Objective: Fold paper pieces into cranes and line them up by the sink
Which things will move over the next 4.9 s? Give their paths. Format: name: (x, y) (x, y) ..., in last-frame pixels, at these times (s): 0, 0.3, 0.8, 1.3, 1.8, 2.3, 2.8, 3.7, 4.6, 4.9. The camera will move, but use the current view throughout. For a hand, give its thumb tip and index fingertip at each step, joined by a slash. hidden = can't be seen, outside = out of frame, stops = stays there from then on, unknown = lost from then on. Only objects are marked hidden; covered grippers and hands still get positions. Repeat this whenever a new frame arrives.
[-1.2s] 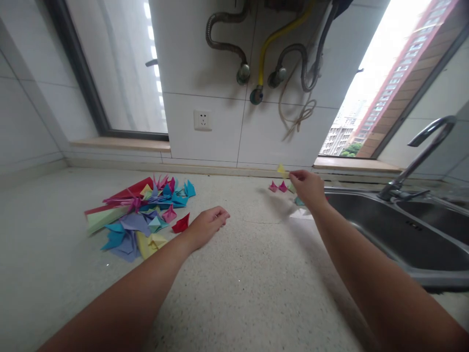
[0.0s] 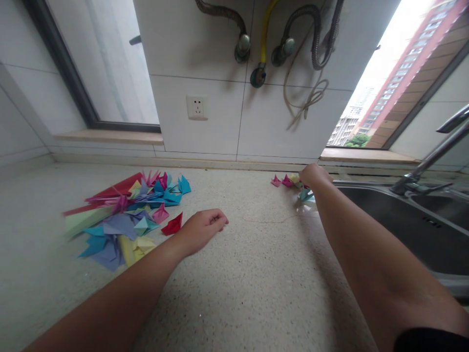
red paper crane: (173, 226) (173, 226) (173, 226) (173, 226) (173, 226) (174, 224) (176, 223) (218, 227) (224, 217) (225, 207)
left hand: (227, 220)/(227, 226) (227, 221)/(227, 226) (228, 222)/(227, 229) (230, 229)/(229, 234) (230, 236)/(232, 236) (195, 209)/(194, 201) (178, 232)/(177, 217) (214, 237)/(226, 222) (221, 228)/(230, 213) (222, 217)/(223, 202)

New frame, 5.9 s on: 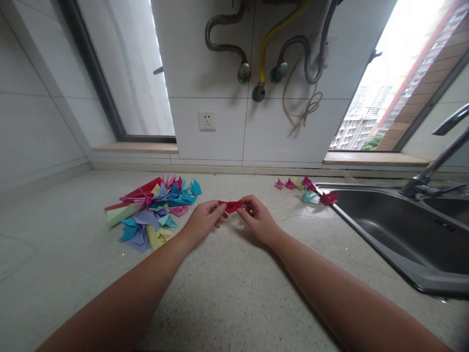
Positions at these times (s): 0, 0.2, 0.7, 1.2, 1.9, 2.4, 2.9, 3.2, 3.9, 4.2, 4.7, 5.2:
red paper crane: (232, 206) (233, 206) (234, 206) (240, 199) (286, 172) (285, 179) (286, 181) stops
left hand: (227, 204)/(229, 212) (226, 205)/(228, 215) (226, 204)/(227, 213) (229, 208)/(230, 212) (231, 213)/(233, 219) (233, 215)/(233, 221) (233, 216)/(234, 222) (233, 216)/(233, 222) (233, 219)/(234, 225) (234, 221)/(235, 226) (235, 225)/(236, 229) (234, 227)/(237, 231)
right hand: (239, 210)/(239, 204) (239, 210)/(238, 199) (240, 210)/(241, 207) (245, 207)/(247, 207) (292, 175)/(290, 177) (290, 181)/(290, 180) (292, 176)/(292, 178) (266, 199)/(266, 199) (244, 218)/(242, 215) (244, 220)/(242, 218) stops

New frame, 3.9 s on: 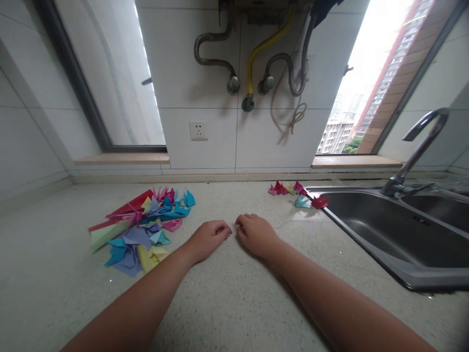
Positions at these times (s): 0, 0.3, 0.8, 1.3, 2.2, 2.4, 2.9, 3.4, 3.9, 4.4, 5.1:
pink paper crane: (172, 225) (172, 225) (172, 225) (172, 225) hidden hidden hidden hidden (223, 219) (230, 228) (230, 228)
left hand: (229, 231)/(231, 237) (230, 233)/(232, 238) (232, 237)/(233, 242) (231, 240)/(234, 243) (193, 217)/(192, 214) (182, 218)/(179, 214) (184, 225)/(184, 225) (193, 220)/(195, 221) (218, 232)/(223, 232) (222, 239)/(229, 242) (217, 227)/(225, 226)
right hand: (241, 228)/(238, 226) (240, 231)/(238, 228) (241, 232)/(239, 229) (241, 232)/(238, 229) (242, 234)/(238, 229) (242, 234)/(239, 230) (242, 236)/(239, 230) (242, 236)/(239, 230) (242, 223)/(236, 210) (239, 224)/(231, 214) (240, 221)/(237, 221)

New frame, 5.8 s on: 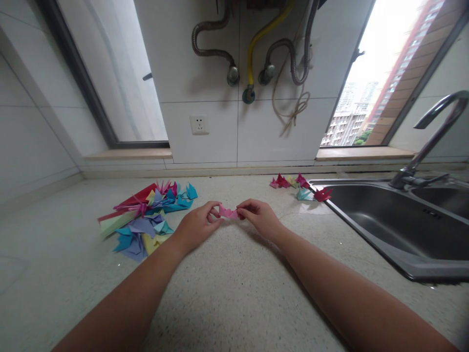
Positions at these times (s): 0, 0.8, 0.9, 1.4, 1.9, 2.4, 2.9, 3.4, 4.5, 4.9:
pink paper crane: (228, 212) (226, 212) (226, 212) (227, 210) (237, 199) (269, 179) (263, 183) stops
left hand: (223, 220)/(222, 206) (220, 215)/(221, 205) (220, 214)/(221, 205) (220, 219)/(222, 209) (220, 221)/(223, 213) (220, 222)/(223, 216) (221, 222)/(223, 218) (221, 223)/(223, 219) (223, 228)/(224, 226) (225, 232)/(226, 229)
right hand: (239, 211)/(237, 210) (237, 216)/(235, 214) (237, 216)/(235, 214) (239, 213)/(237, 212) (247, 203)/(247, 202) (274, 180)/(273, 180) (266, 184)/(267, 184) (262, 183)/(267, 183) (233, 233)/(229, 225) (233, 229)/(230, 227)

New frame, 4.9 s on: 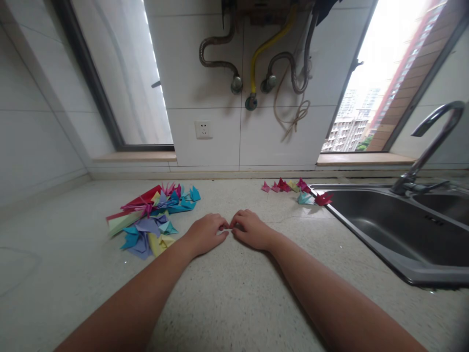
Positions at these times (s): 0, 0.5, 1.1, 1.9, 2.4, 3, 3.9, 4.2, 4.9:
yellow paper crane: (166, 242) (166, 242) (166, 242) (191, 230) (233, 217) (235, 219) (237, 205) stops
left hand: (227, 233)/(229, 231) (225, 236)/(227, 231) (168, 227)/(172, 213) (184, 228)/(192, 226) (234, 212)/(235, 214) (238, 212)/(239, 214) (234, 209)/(234, 202) stops
right hand: (235, 230)/(232, 228) (235, 230)/(233, 231) (236, 229)/(233, 231) (237, 230)/(233, 230) (243, 212)/(241, 205) (243, 213)/(241, 213) (247, 208)/(246, 208) stops

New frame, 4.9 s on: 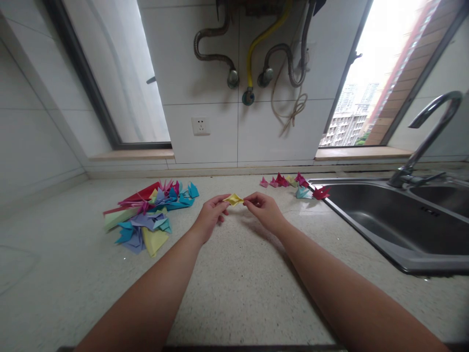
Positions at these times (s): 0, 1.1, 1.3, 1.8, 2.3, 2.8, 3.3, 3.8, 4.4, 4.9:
left hand: (229, 203)/(231, 196) (231, 202)/(234, 207) (231, 201)/(233, 208) (231, 202)/(232, 208) (229, 199)/(232, 205) (231, 202)/(230, 201) (233, 204)/(231, 195) (232, 201)/(232, 204) (227, 199)/(225, 208) (227, 199)/(228, 208)

